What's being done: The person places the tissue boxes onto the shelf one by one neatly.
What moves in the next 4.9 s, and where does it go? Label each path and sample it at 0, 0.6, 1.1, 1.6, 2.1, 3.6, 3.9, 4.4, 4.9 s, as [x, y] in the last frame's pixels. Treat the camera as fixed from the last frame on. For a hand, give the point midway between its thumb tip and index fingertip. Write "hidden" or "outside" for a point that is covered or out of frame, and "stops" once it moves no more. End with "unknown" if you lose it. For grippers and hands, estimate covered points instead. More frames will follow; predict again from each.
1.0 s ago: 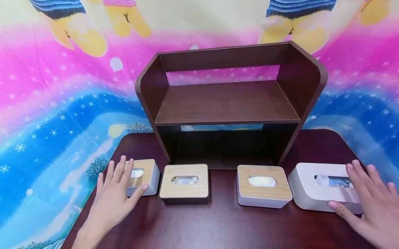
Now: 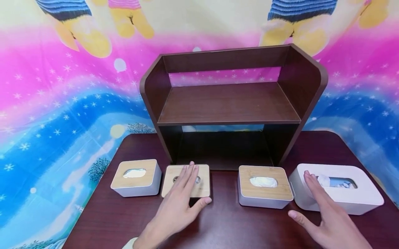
white tissue box with wooden lid: [264, 186] [264, 186] [264, 186] [264, 187] [264, 187] [253, 152] stops
left hand: [206, 182] [238, 191] [243, 189] [246, 192] [245, 191] [236, 154] [237, 153] stops
right hand: [298, 193] [290, 195] [290, 196] [289, 193] [288, 194] [275, 156] stops

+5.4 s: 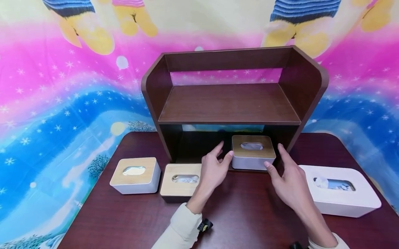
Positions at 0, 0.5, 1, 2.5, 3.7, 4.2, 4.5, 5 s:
dark tissue box with wooden lid: [183, 183] [183, 183] [183, 183] [187, 183] [188, 182] [195, 175] [201, 166] [203, 156]
left hand: [230, 146] [203, 152] [178, 168] [168, 187] [169, 189] [177, 180] [183, 171] [187, 159]
right hand: [274, 153] [246, 167] [219, 181] [208, 186] [210, 187] [218, 179] [223, 170] [225, 161]

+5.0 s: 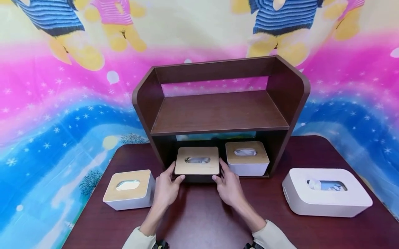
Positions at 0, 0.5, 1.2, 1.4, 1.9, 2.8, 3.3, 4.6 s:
left hand: [181, 168] [180, 166] [180, 163] [180, 163] [180, 161] [164, 169] [129, 175] [113, 187]
right hand: [219, 167] [215, 164] [215, 161] [215, 161] [213, 160] [190, 177] [174, 185] [148, 189]

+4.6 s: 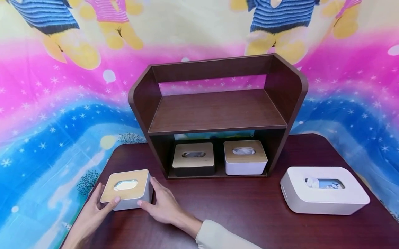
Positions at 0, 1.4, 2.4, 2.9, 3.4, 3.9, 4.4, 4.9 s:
white tissue box with wooden lid: [127, 190] [151, 194] [181, 187] [187, 179] [186, 167] [181, 156] [177, 145] [174, 129]
left hand: [110, 188] [135, 201] [165, 191] [170, 184] [167, 171] [161, 158] [154, 144] [150, 127]
right hand: [146, 189] [170, 190] [201, 186] [209, 180] [208, 166] [205, 154] [201, 141] [200, 124]

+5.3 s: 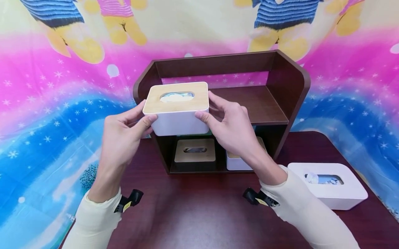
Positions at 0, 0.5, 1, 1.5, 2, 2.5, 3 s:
white tissue box with wooden lid: [177, 108] [179, 99] stops
left hand: [155, 106] [158, 96] [158, 95] [158, 95] [157, 110] [168, 139] [188, 160]
right hand: [201, 101] [202, 89] [202, 90] [202, 91] [207, 108] [216, 137] [235, 161]

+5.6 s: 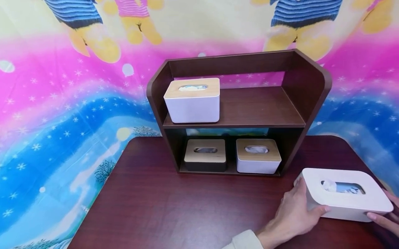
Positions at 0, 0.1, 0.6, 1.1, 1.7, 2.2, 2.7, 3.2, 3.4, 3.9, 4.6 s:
large all-white tissue box: [343, 194] [343, 193] [342, 195] [336, 194] [313, 192] [291, 188] [265, 182] [253, 179] [251, 178] [251, 173] [257, 162]
left hand: [322, 190] [321, 190] [317, 196] [310, 193] [283, 188] [262, 186] [238, 182] [224, 183] [222, 180] [220, 175] [223, 162]
right hand: [382, 198] [382, 198] [381, 196] [379, 196] [349, 195] [323, 192] [294, 187] [280, 184] [279, 182] [280, 177] [290, 165]

